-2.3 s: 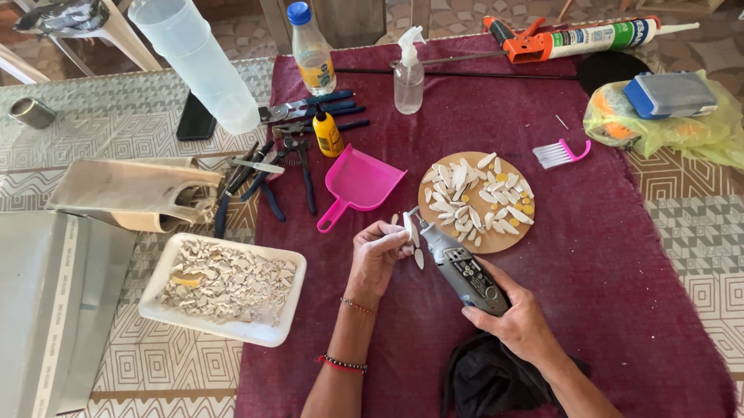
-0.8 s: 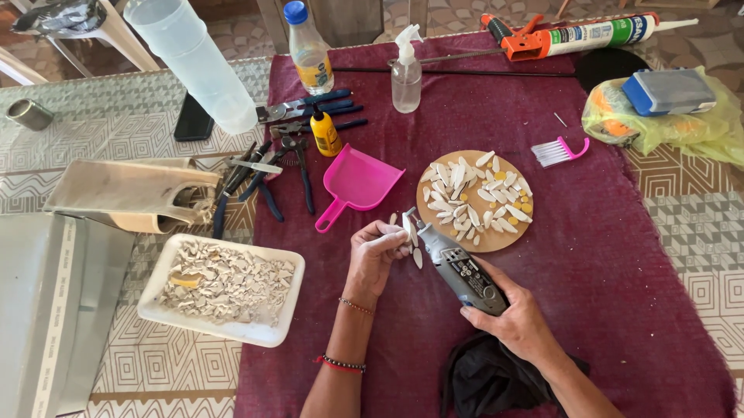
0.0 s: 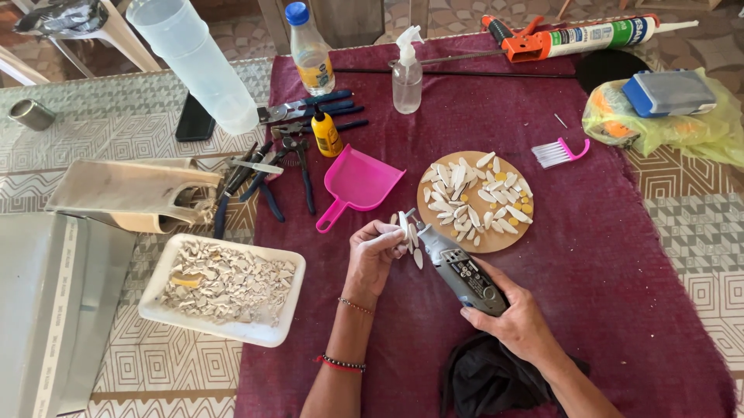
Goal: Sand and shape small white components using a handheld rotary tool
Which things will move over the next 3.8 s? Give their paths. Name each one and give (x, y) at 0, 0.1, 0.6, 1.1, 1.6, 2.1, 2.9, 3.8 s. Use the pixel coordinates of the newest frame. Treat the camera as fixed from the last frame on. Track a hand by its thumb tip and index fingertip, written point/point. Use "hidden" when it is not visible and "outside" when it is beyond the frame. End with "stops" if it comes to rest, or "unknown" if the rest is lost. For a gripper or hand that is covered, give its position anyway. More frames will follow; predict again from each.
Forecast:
left hand: (403, 234)/(396, 236) (403, 233)/(395, 236) (399, 232)/(392, 234) (401, 233)/(393, 235) (407, 235)/(398, 238) (409, 236)/(401, 239) (403, 224)/(405, 225) (402, 224)/(403, 223)

